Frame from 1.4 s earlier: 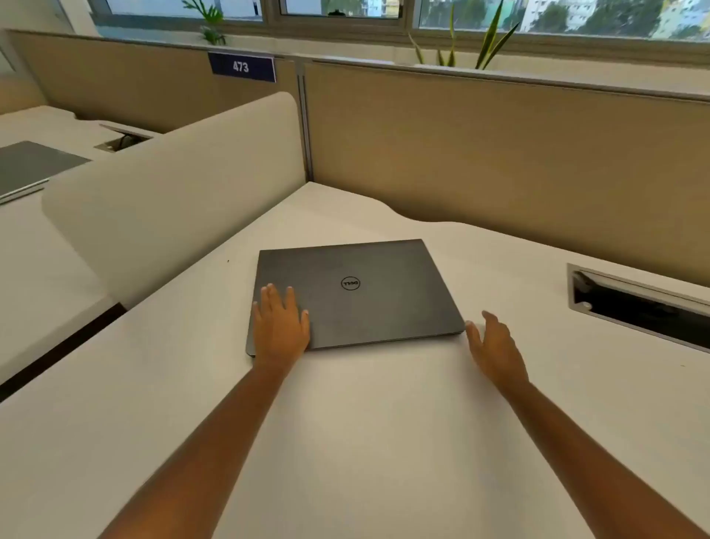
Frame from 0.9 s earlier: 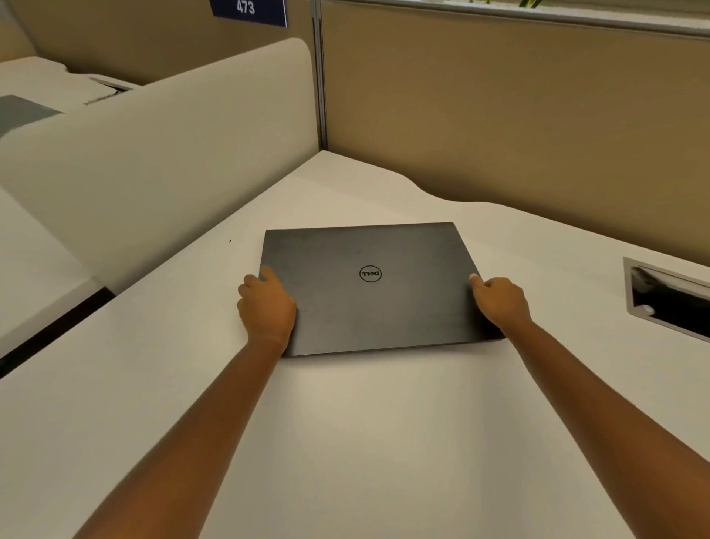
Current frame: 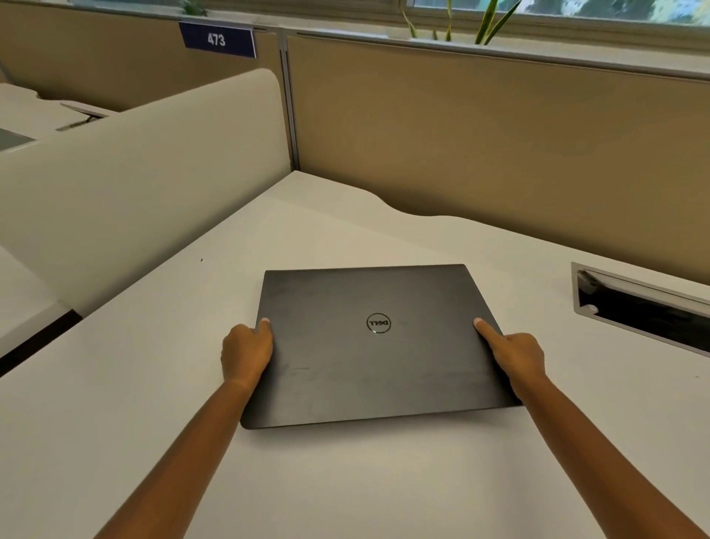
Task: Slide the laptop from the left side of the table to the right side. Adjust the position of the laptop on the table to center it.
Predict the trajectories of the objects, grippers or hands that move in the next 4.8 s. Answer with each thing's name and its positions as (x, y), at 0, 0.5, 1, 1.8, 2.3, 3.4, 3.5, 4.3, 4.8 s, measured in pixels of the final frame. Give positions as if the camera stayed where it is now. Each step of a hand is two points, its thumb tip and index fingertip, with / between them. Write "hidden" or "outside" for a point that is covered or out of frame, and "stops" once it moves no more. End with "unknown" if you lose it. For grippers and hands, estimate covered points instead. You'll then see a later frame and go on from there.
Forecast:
dark grey Dell laptop: (378, 338) (531, 385) outside outside outside outside outside outside outside
left hand: (261, 317)/(262, 348) (385, 339)/(391, 369) (524, 394)/(527, 422) (568, 415)/(548, 419) (603, 458)/(565, 436) outside/(582, 459) outside/(583, 455) outside/(593, 422) outside/(583, 418)
right hand: (476, 318)/(498, 354) (656, 383)/(672, 436) outside outside outside outside outside outside outside

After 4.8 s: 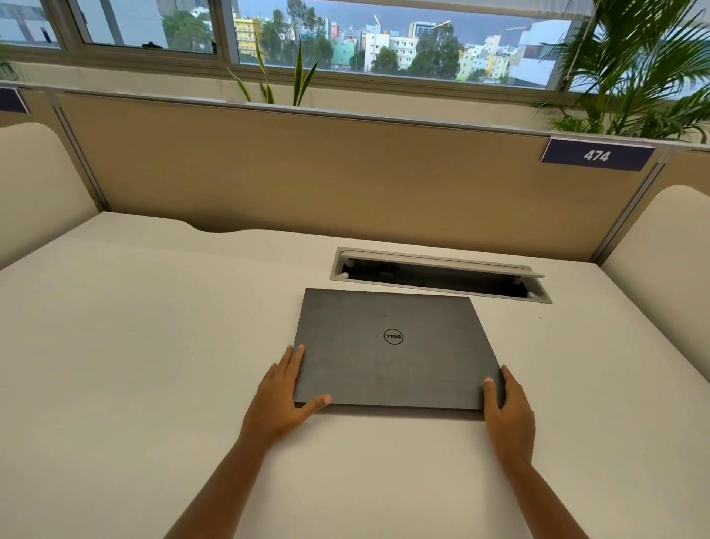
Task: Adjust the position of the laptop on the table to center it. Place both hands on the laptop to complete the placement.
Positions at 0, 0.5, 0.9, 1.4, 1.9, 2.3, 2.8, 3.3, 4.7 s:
left hand: (331, 396)/(299, 342) (330, 401)/(300, 350) (324, 394)/(301, 344) (322, 386)/(300, 339) (287, 364)/(284, 351) (285, 365)/(286, 355) (287, 362)/(288, 356) (323, 383)/(312, 402) (354, 387)/(343, 381)
right hand: (491, 382)/(506, 367) (489, 381)/(501, 365) (490, 387)/(502, 371) (507, 391)/(510, 376) (503, 412)/(509, 399) (502, 412)/(508, 399) (505, 408)/(507, 394) (477, 411)/(488, 391) (405, 422)/(413, 373)

